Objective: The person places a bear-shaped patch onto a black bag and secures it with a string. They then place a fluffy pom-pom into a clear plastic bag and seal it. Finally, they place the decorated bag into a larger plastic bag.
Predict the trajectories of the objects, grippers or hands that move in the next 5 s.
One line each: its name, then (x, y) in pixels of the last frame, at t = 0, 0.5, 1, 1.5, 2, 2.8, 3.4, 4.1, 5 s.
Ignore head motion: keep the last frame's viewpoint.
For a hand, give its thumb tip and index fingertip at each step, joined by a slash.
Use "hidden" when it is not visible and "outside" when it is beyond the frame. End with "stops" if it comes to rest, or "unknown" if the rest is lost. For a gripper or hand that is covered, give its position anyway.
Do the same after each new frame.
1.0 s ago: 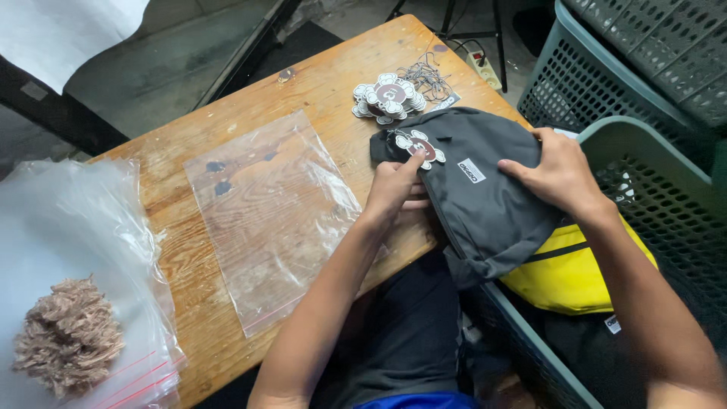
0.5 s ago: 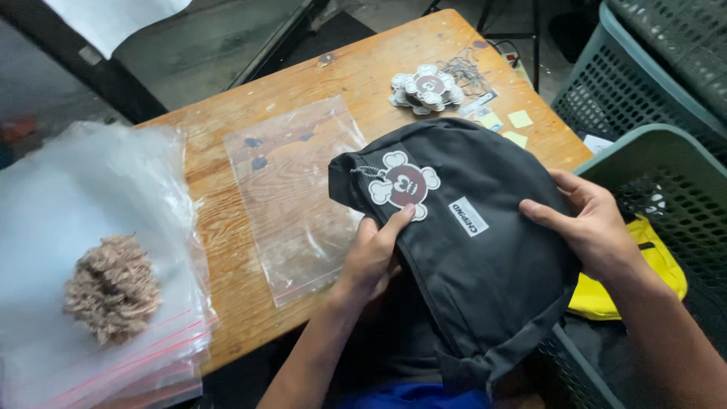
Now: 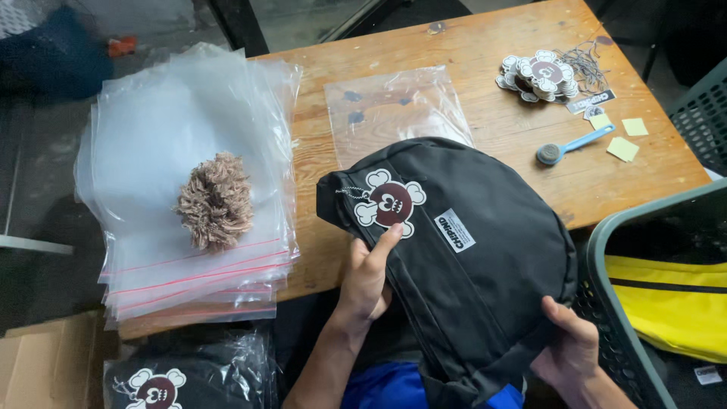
black waist bag with skull tag: (466, 256) (471, 277) (500, 260) (511, 259) (523, 241) (517, 240) (518, 247) (521, 237) (560, 232)
clear plastic zip bag: (398, 119) (398, 119) (398, 119) (402, 151) (399, 155) (404, 148) (404, 152) (393, 152) (413, 158)
left hand: (401, 231)/(402, 221) (420, 248)/(413, 239) (386, 251)/(381, 240) (389, 241)/(387, 239) (403, 259)/(399, 235) (397, 254)/(392, 248) (398, 249)/(397, 243) (396, 231)/(399, 236) (399, 204)/(396, 187)
right hand: (542, 308)/(519, 286) (497, 320)/(510, 287) (527, 308)/(534, 280) (544, 301)/(527, 289) (557, 286)/(538, 278) (549, 285)/(527, 279) (552, 290)/(529, 281) (557, 284)/(535, 274) (603, 331)/(601, 308)

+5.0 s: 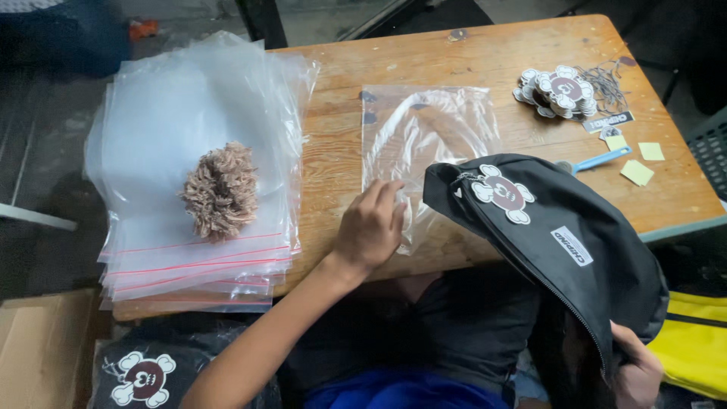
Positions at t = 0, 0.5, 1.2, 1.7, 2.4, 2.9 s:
black waist bag with skull tag: (568, 252) (565, 298) (554, 296) (544, 293) (517, 288) (502, 280)
clear plastic zip bag: (427, 165) (433, 146) (410, 144) (403, 149) stops
left hand: (408, 211)/(406, 192) (428, 235)/(426, 228) (414, 214)/(420, 212) (413, 228)/(409, 207) (423, 217)/(423, 208) (431, 213)/(428, 200)
right hand: (604, 358)/(604, 334) (633, 381)/(606, 376) (598, 355)/(582, 326) (574, 355)/(593, 333) (537, 348)/(539, 318) (510, 338)/(540, 311)

